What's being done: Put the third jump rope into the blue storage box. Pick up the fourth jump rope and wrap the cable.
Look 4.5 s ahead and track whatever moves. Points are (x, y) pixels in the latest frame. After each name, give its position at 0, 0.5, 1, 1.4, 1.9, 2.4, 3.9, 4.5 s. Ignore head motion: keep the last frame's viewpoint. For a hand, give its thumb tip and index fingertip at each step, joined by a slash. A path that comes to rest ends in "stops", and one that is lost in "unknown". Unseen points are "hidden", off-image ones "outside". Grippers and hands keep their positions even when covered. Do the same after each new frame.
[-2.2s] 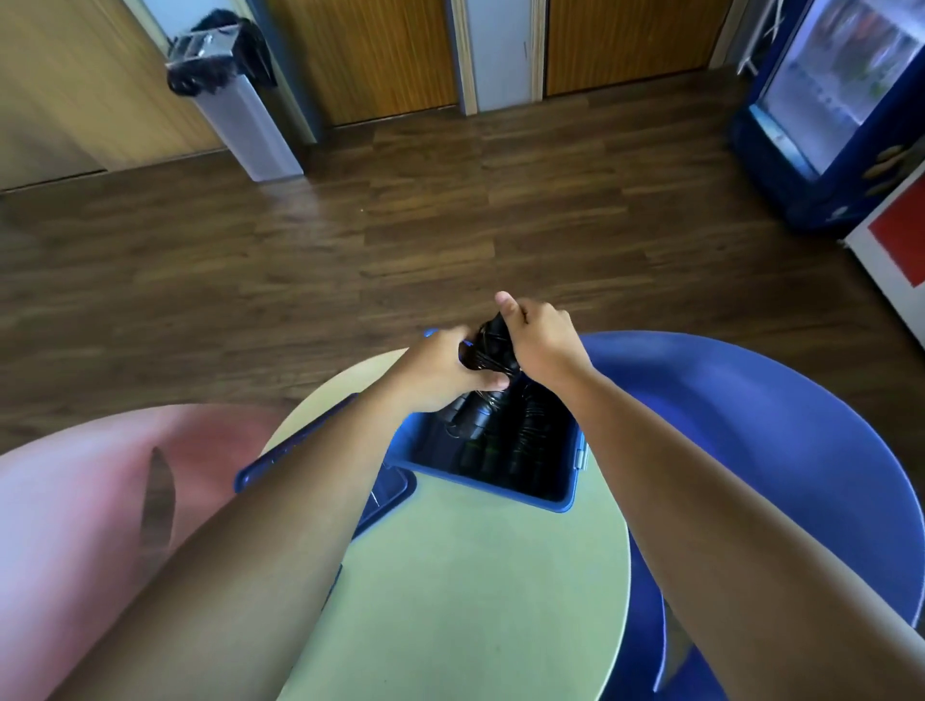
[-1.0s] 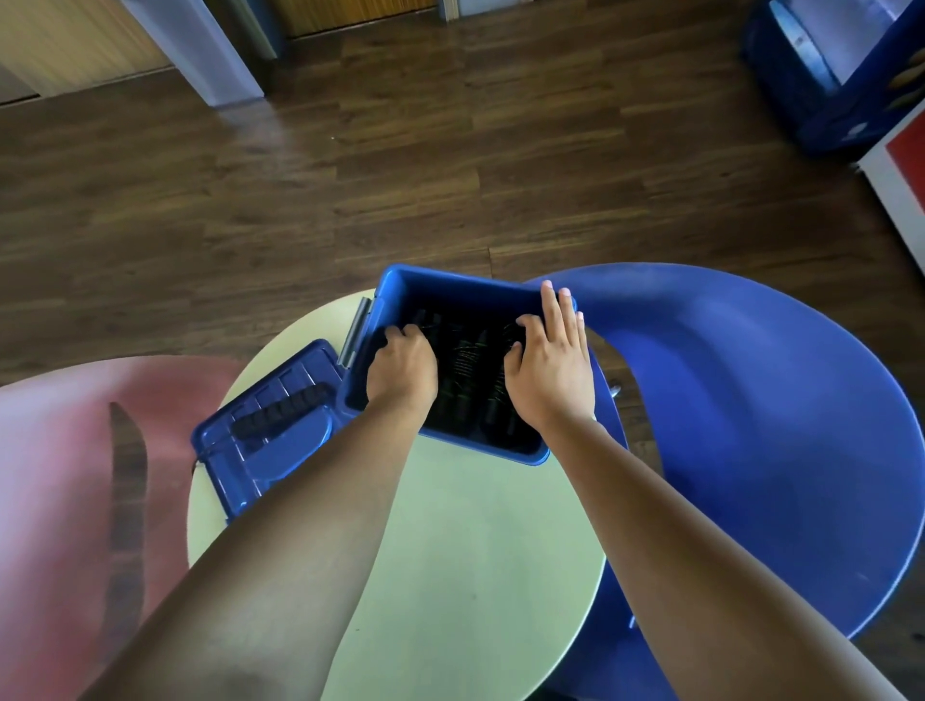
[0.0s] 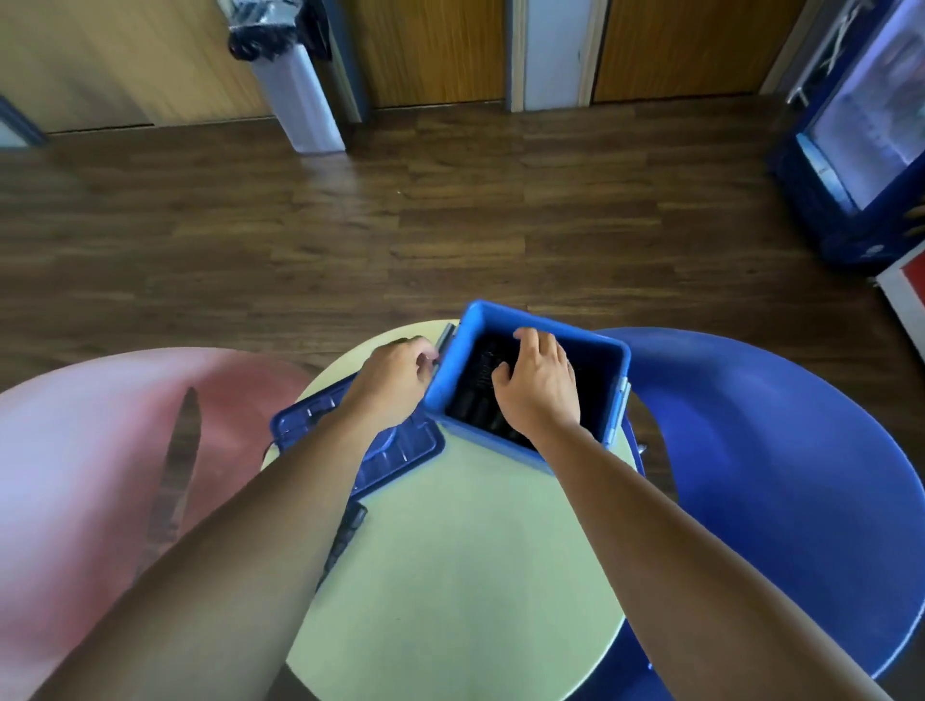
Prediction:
black jump rope: (344, 532) (325, 418) (350, 410) (323, 410) (246, 450) outside hidden hidden
left hand: (421, 366)/(431, 361) (310, 421)/(314, 412) (330, 423)/(334, 403) (307, 423)/(315, 402) (235, 408)/(245, 399) (157, 365)/(143, 311) outside outside
right hand: (507, 364)/(520, 336) (367, 436)/(371, 432) (324, 526)/(357, 528) (312, 521)/(333, 512) (306, 443)/(325, 429) (313, 220)/(362, 257) outside unknown

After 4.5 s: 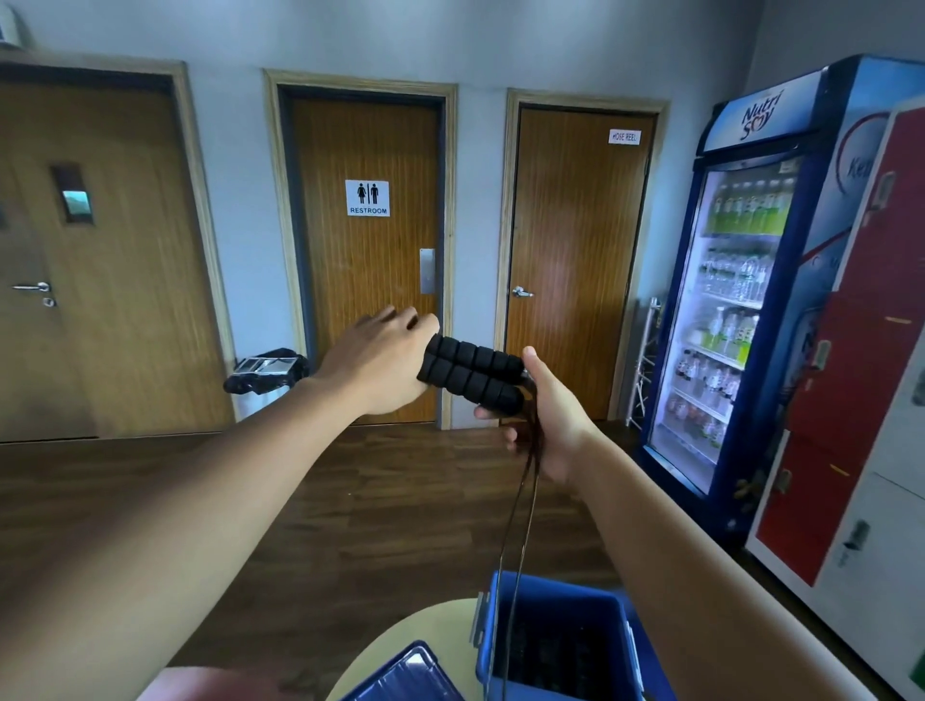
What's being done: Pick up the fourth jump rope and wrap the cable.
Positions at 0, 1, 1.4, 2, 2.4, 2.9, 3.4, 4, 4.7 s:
black jump rope: (468, 373) (517, 321) (495, 329) (498, 318) (512, 398) (549, 349) (544, 298) (526, 396) (568, 308)
left hand: (424, 373)/(427, 339) (520, 355)/(507, 355) (522, 333)/(520, 340) (519, 323)/(473, 327) (521, 384)/(494, 382) (557, 351)/(558, 362) (553, 299)/(523, 305) (518, 420)/(523, 383) (558, 321)/(553, 304)
right hand: (525, 350)/(489, 373) (573, 363)/(551, 382) (545, 396)/(535, 411) (517, 455)/(514, 467) (564, 405)/(560, 408) (602, 346)/(596, 356) (557, 411)/(545, 418) (606, 345)/(586, 363) (578, 379)/(563, 377)

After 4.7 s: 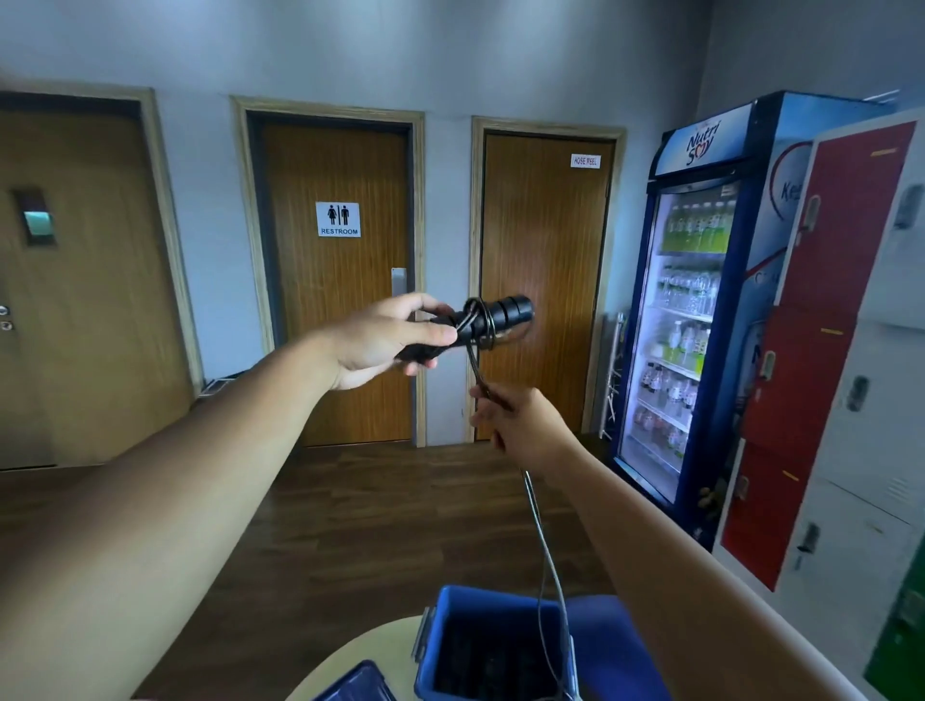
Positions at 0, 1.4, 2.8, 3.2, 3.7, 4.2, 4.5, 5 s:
black jump rope: (468, 327) (454, 322) (446, 326) (469, 407) (474, 313) (445, 340) (446, 381) (421, 412)
left hand: (451, 339)/(454, 324) (449, 315)/(442, 319) (441, 324)/(435, 317) (451, 364)/(452, 382) (437, 280)/(445, 305) (426, 318)/(422, 331) (445, 370)/(441, 362) (423, 400)/(423, 391)
right hand: (482, 393)/(472, 392) (480, 413)/(479, 417) (466, 404)/(467, 411) (494, 357)/(503, 381) (481, 390)/(487, 400) (483, 429)/(470, 427) (495, 430)/(482, 435) (535, 370)/(515, 373)

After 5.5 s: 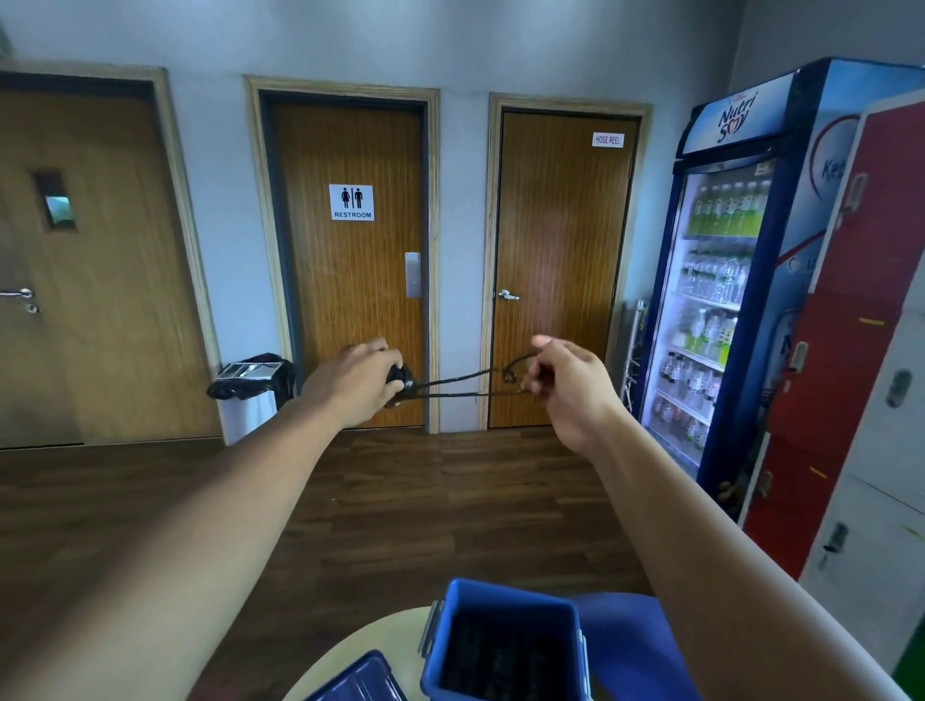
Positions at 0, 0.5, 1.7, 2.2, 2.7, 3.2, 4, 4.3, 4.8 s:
black jump rope: (400, 382) (399, 368) (424, 425) (406, 429) (387, 496) (400, 461) (418, 366) (422, 370) (417, 401)
left hand: (402, 380)/(398, 371) (396, 371)/(390, 356) (403, 371)/(407, 383) (385, 383)/(386, 394) (406, 453)/(397, 465) (395, 408)/(394, 422) (385, 359)/(381, 381) (382, 356)/(386, 374) (407, 350)/(385, 387)
right hand: (534, 347)/(524, 347) (519, 355)/(519, 375) (463, 350)/(458, 373) (505, 381)/(496, 378) (492, 340)/(483, 322) (456, 379)/(467, 363) (447, 438)/(464, 411) (470, 410)/(464, 466) (430, 412)/(442, 428)

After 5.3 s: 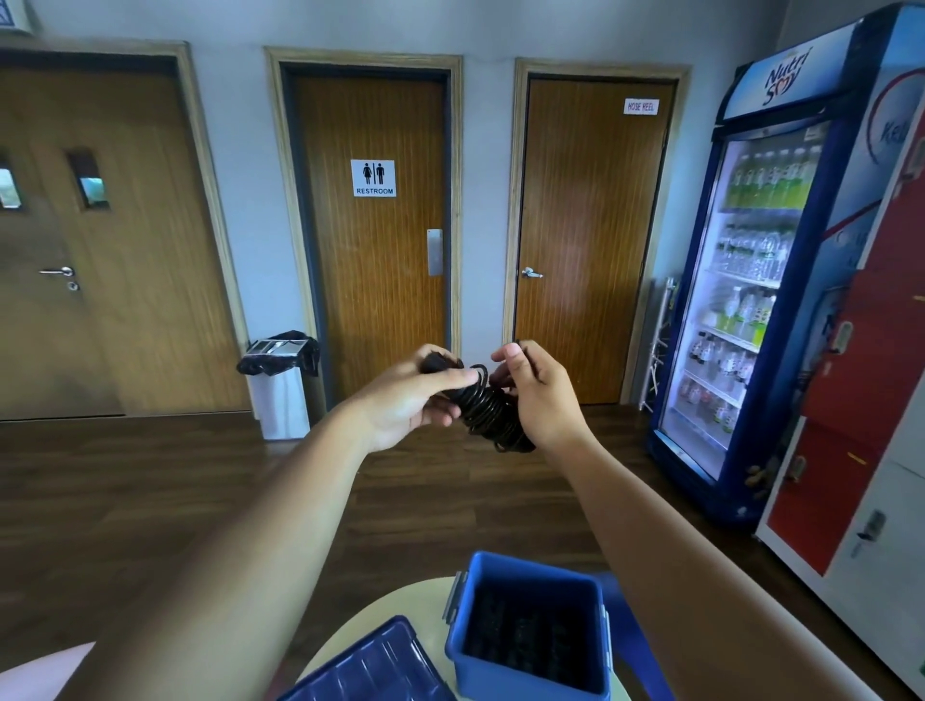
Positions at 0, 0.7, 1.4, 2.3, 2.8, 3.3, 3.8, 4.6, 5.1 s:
black jump rope: (483, 403) (475, 400) (461, 396) (448, 410) (450, 412) (452, 435) (439, 437) (446, 424) (452, 414)
left hand: (477, 376)/(463, 374) (479, 364)/(471, 386) (461, 370)/(453, 326) (465, 364)/(471, 367) (461, 344)/(476, 366) (467, 368)/(481, 386) (456, 370)/(464, 397) (463, 338)/(462, 362) (467, 322)/(474, 350)
right hand: (510, 345)/(492, 362) (499, 331)/(480, 329) (469, 338)/(454, 356) (473, 346)/(485, 365) (476, 320)/(486, 348) (489, 355)/(483, 378) (489, 374)/(486, 382) (496, 357)/(491, 369) (494, 372)/(484, 380)

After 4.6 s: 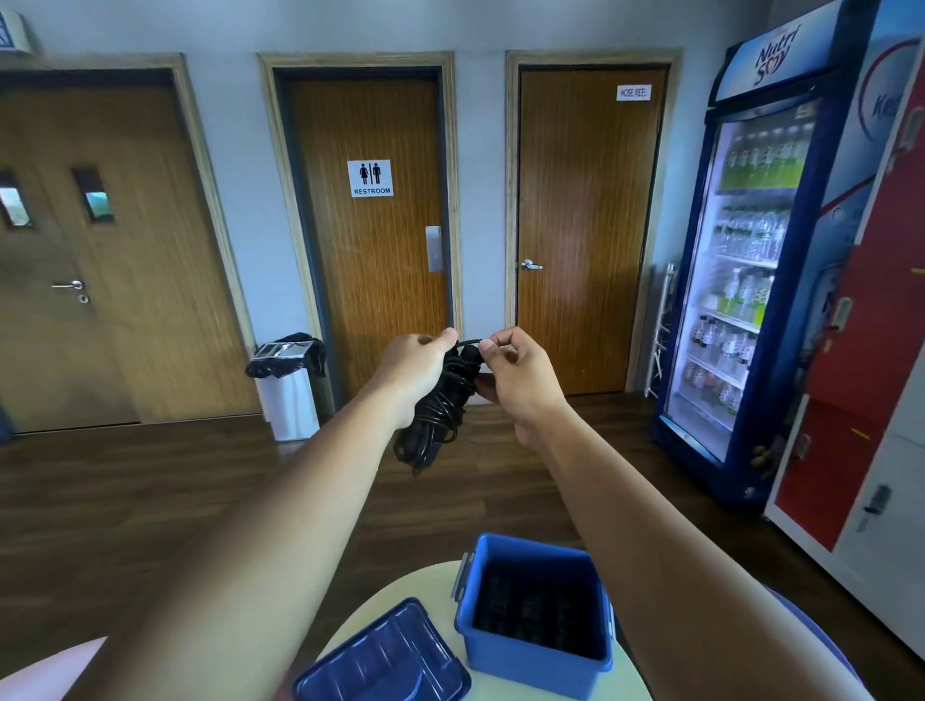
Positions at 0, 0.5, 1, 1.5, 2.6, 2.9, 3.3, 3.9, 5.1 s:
black jump rope: (441, 405) (445, 395) (439, 387) (447, 398) (440, 380) (441, 391) (430, 424) (433, 443) (538, 545)
left hand: (454, 324)/(455, 347) (456, 308)/(464, 334) (441, 296)/(450, 335) (433, 304)/(439, 356) (415, 309)/(426, 335) (404, 339)/(408, 357) (392, 361)/(380, 402) (382, 382)/(407, 410) (549, 554)/(534, 558)
right hand: (485, 340)/(481, 352) (484, 355)/(475, 362) (474, 339)/(460, 338) (476, 324)/(465, 339) (493, 340)/(457, 358) (492, 376)/(475, 402) (501, 402)/(480, 445) (506, 415)/(480, 455) (579, 500)/(578, 522)

